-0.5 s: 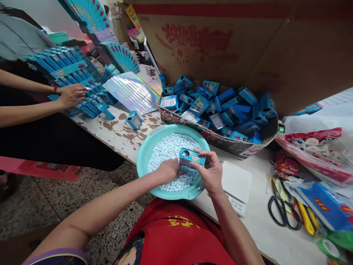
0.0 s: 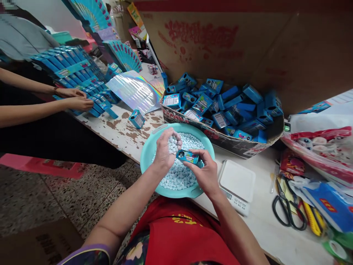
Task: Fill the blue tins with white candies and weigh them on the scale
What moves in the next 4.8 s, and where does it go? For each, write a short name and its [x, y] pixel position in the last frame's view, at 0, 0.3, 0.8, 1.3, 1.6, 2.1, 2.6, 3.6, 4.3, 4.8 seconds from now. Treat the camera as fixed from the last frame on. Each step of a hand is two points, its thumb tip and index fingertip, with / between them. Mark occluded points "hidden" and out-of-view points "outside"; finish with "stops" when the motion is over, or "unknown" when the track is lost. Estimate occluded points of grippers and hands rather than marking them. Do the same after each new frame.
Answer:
blue candy tin: [188, 158] [188, 158] [194, 161] [250, 172] [246, 176] [246, 175] [246, 175] [241, 167] [212, 152] [249, 175]
left hand: [174, 129]/[174, 136] [177, 126]/[176, 141] [175, 128]/[174, 141] [179, 160]/[176, 158] [181, 162]/[178, 159] unknown
right hand: [185, 161]/[191, 153] [184, 161]/[190, 152] [190, 164]/[199, 154] [256, 175]/[270, 174] [249, 179]/[259, 177] [284, 186]/[281, 184] [269, 176]/[268, 174] [245, 174]/[251, 168] [213, 157]/[209, 151] [247, 181]/[255, 175]

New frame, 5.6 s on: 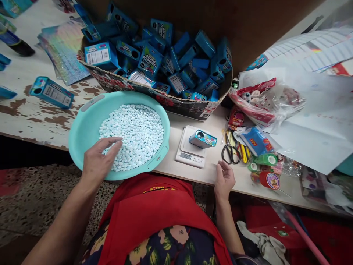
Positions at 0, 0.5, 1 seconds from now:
blue candy tin: [203, 139] [203, 140] [166, 123]
left hand: [122, 143]/[122, 141] [134, 138]/[133, 133] [140, 117]/[147, 117]
right hand: [218, 165]/[221, 162] [201, 149]/[211, 140] [167, 131]/[157, 130]

